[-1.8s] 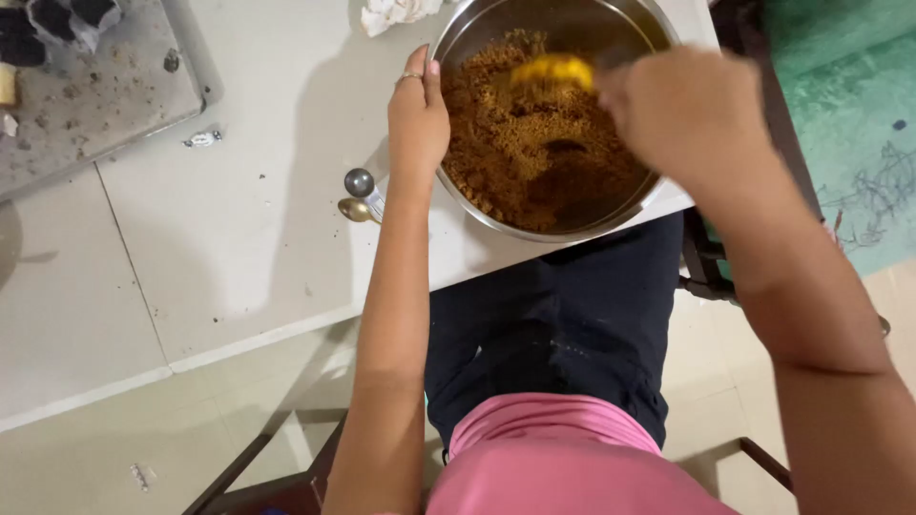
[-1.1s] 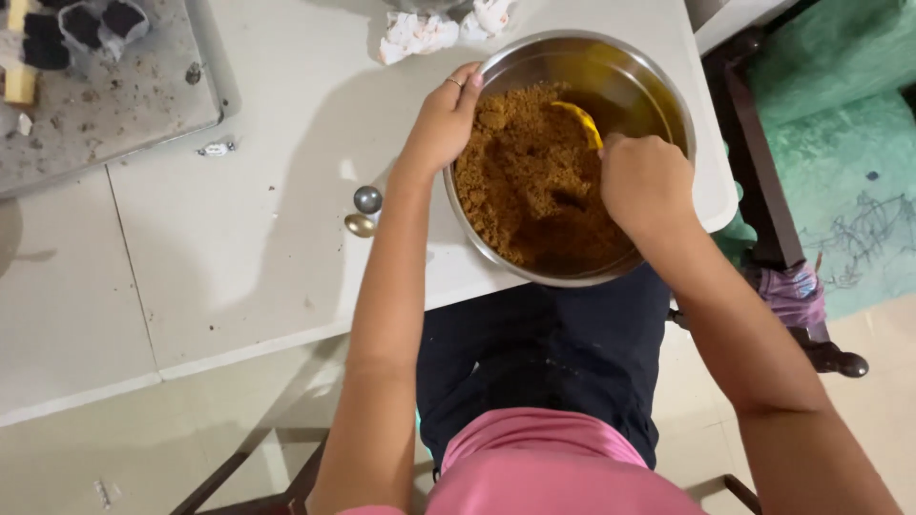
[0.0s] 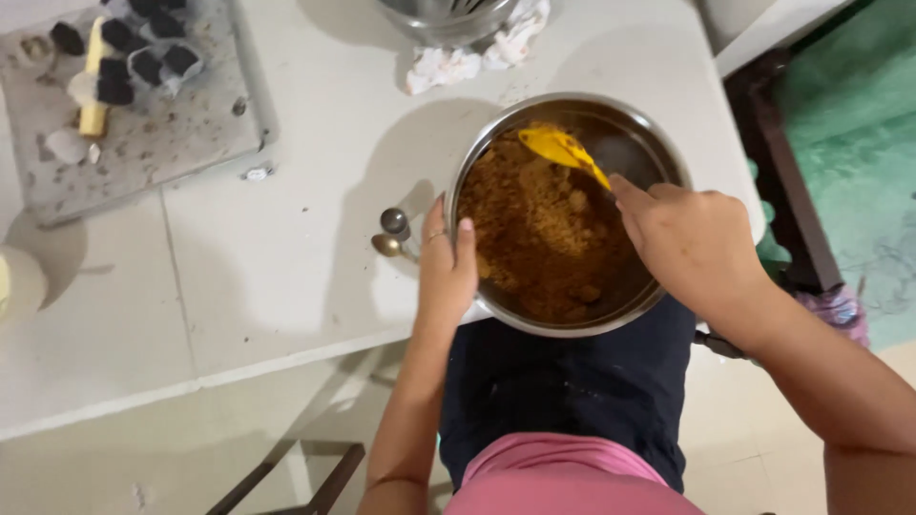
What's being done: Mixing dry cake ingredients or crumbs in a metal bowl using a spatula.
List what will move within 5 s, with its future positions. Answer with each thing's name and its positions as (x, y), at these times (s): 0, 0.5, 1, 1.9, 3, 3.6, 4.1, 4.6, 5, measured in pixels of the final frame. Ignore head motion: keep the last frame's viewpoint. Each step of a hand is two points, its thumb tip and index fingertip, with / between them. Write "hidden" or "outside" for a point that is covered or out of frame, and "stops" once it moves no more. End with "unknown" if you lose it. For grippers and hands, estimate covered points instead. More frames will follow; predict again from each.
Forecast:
steel mixing bowl with brown crumbs: (568, 215) (577, 197) (576, 199) (576, 195) (583, 192) (569, 187) (557, 202) (566, 218) (585, 208)
yellow plastic spatula: (570, 152) (593, 137) (600, 146) (595, 172) (601, 147) (603, 123) (526, 179) (526, 206) (530, 221)
left hand: (464, 219)/(443, 195) (463, 200)/(453, 178) (463, 199)/(454, 176) (462, 196)/(454, 171) (461, 192)/(456, 169) (464, 130)/(464, 114) (484, 109)/(492, 115) (509, 124)/(518, 109) (506, 125)/(508, 111)
right hand: (624, 207)/(619, 185) (646, 196)/(641, 175) (650, 192)/(644, 171) (643, 211)/(638, 189) (634, 189)/(637, 182) (644, 157)/(658, 158) (575, 207)/(562, 188) (585, 244)/(570, 218) (586, 254)/(568, 227)

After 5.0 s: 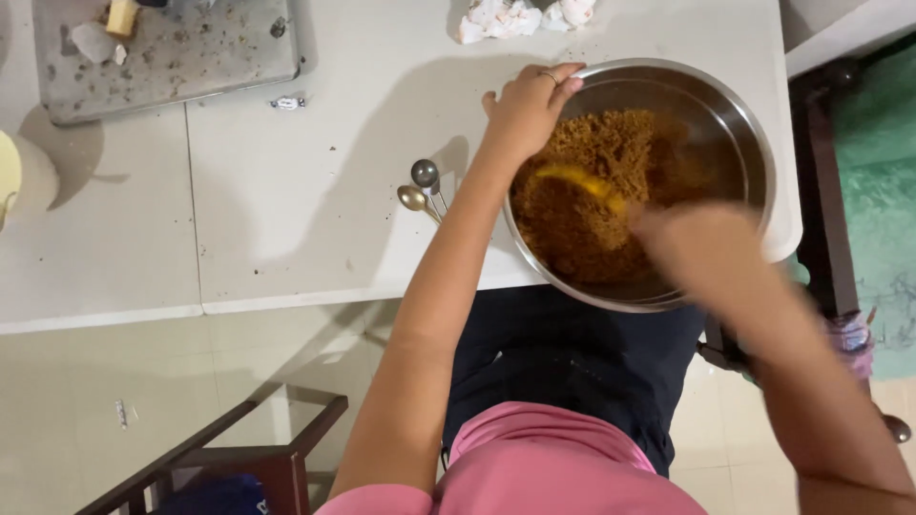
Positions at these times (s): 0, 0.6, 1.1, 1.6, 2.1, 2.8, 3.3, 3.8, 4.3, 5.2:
steel mixing bowl with brown crumbs: (640, 185) (648, 188) (532, 169) (543, 193) (598, 164) (621, 132) (629, 120) (622, 115) (666, 143) (578, 180)
yellow plastic spatula: (588, 183) (649, 237) (566, 156) (607, 149) (583, 189) (691, 121) (616, 129) (617, 114) (601, 211) (587, 168)
left hand: (577, 81)/(580, 68) (578, 100)/(582, 73) (487, 123)/(457, 93) (490, 103)/(481, 76) (548, 95)/(528, 53) (520, 89)/(509, 54) (523, 73)/(504, 40) (511, 61)/(502, 34) (532, 113)/(521, 83) (544, 158)/(515, 125)
right hand: (641, 226)/(627, 196) (685, 272)/(690, 281) (588, 179)/(589, 165) (627, 159)/(622, 139) (613, 232)/(619, 234) (720, 132)/(725, 121) (627, 128)/(619, 129) (668, 161)/(656, 134) (636, 234)/(626, 223) (604, 191)/(621, 202)

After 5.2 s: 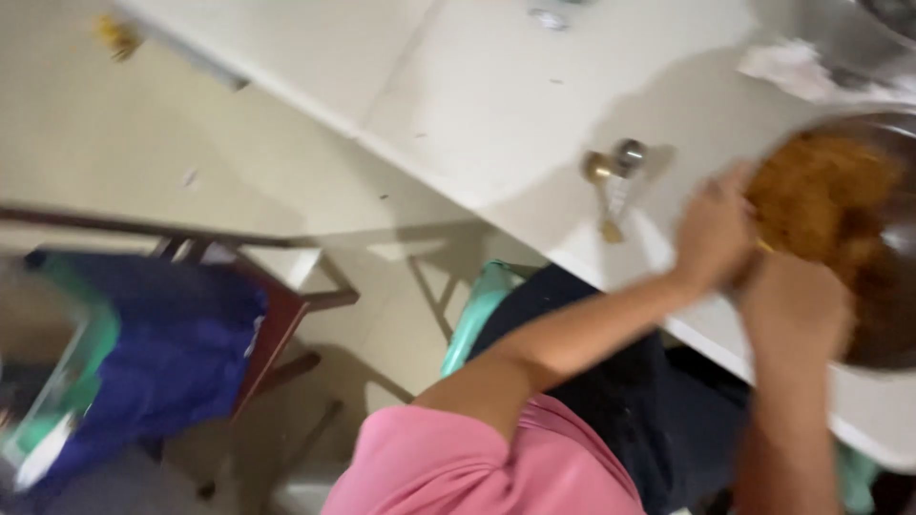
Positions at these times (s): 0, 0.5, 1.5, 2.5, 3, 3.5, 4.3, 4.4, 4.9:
steel mixing bowl with brown crumbs: (852, 236) (855, 211) outside outside outside outside outside outside outside
yellow plastic spatula: (764, 246) (822, 319) (782, 274) (894, 315) (846, 308) outside (910, 246) (913, 249) outside
left hand: (748, 209)/(743, 164) (745, 218)/(724, 167) (721, 173)/(776, 109) (508, 161)/(494, 96) unknown
right hand: (768, 275)/(774, 296) (841, 378)/(845, 375) (824, 303)/(812, 297) outside/(909, 349) (878, 373)/(874, 353) outside (904, 292)/(894, 287) (912, 301)/(901, 287) outside

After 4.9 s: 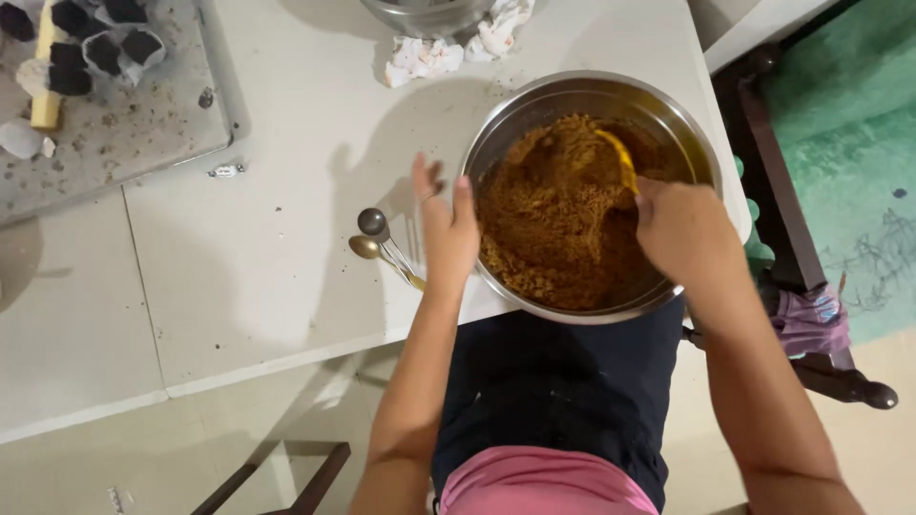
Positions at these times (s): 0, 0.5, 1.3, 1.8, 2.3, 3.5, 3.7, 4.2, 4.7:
steel mixing bowl with brown crumbs: (590, 197) (581, 143) (572, 145) (580, 182) (576, 169) (581, 164) (577, 157) (562, 155) (561, 158)
yellow plastic spatula: (624, 160) (563, 150) (552, 194) (623, 112) (547, 160) (582, 172) (570, 185) (592, 229) (549, 168)
left hand: (461, 181)/(421, 156) (467, 111)/(447, 92) (454, 174)/(439, 134) (474, 153)/(440, 127) (472, 122)/(469, 105) (466, 124)/(461, 93) (457, 121)/(442, 93) (466, 224)/(434, 182) (481, 227)/(433, 196)
right hand: (645, 196)/(637, 186) (614, 196)/(594, 167) (594, 227)/(579, 203) (657, 148)/(646, 137) (580, 179)/(558, 168) (590, 185)/(577, 168) (633, 231)/(606, 196) (629, 268)/(614, 239) (613, 199)/(586, 176)

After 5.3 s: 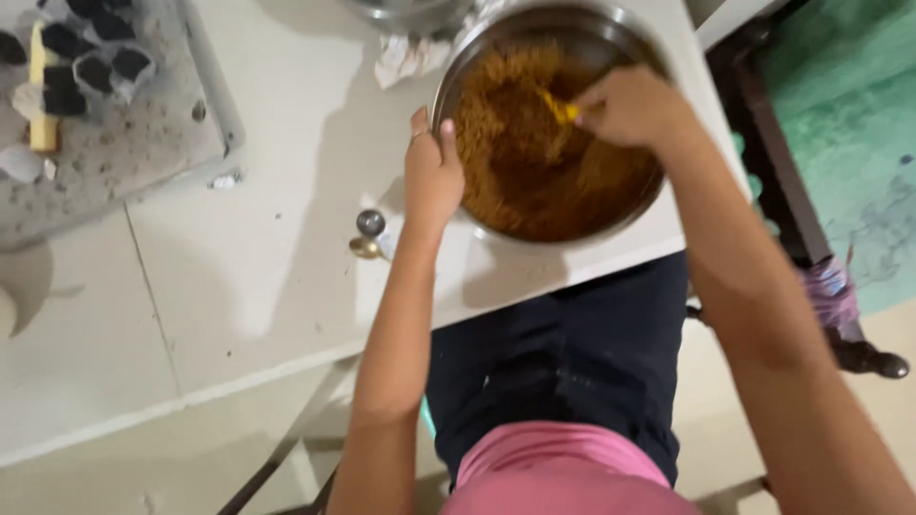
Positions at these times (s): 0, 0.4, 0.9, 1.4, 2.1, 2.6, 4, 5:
steel mixing bowl with brown crumbs: (552, 122) (533, 127) (566, 126) (559, 146) (549, 143) (549, 160) (534, 171) (542, 158)
yellow plastic spatula: (561, 109) (542, 119) (601, 194) (605, 109) (616, 215) (583, 237) (531, 246) (571, 231)
left hand: (443, 121)/(424, 104) (434, 123)/(414, 93) (451, 93)/(405, 62) (446, 152)/(434, 121) (440, 173)/(412, 147) (487, 234)/(425, 214) (429, 129)/(418, 104) (467, 190)/(415, 161)
right hand: (582, 120)/(579, 111) (585, 135)/(570, 119) (647, 232)/(644, 228) (640, 152)/(637, 150) (669, 238)/(665, 227) (638, 259)/(636, 251) (595, 248)/(603, 252) (613, 242)/(617, 246)

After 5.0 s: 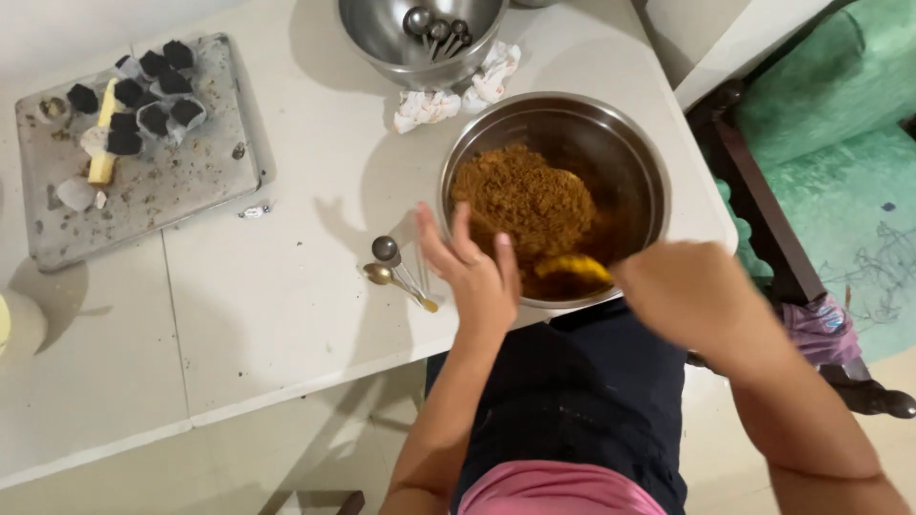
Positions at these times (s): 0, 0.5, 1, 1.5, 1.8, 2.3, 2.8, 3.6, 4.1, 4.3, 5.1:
steel mixing bowl with brown crumbs: (554, 199) (561, 206) (553, 204) (546, 189) (549, 189) (556, 184) (559, 187) (572, 200) (573, 204) (567, 208) (565, 203)
yellow plastic spatula: (580, 266) (562, 273) (565, 271) (596, 263) (579, 259) (588, 269) (561, 260) (581, 268) (606, 272) (597, 283) (573, 273)
left hand: (485, 226)/(440, 199) (455, 197)/(429, 175) (451, 185)/(436, 183) (445, 222)/(394, 211) (436, 175)/(402, 160) (453, 218)/(409, 192) (448, 168)/(406, 141) (454, 180)/(419, 155) (472, 228)/(455, 203) (456, 224)/(416, 200) (487, 244)/(457, 215)
right hand: (619, 276)/(623, 281) (612, 281)/(620, 287) (611, 277)/(604, 276) (643, 273)/(639, 274) (621, 262)/(617, 261) (639, 274)/(647, 281) (607, 286)/(617, 288) (644, 275)/(651, 284) (648, 272)/(654, 282) (651, 285)/(655, 295) (631, 290)/(638, 299)

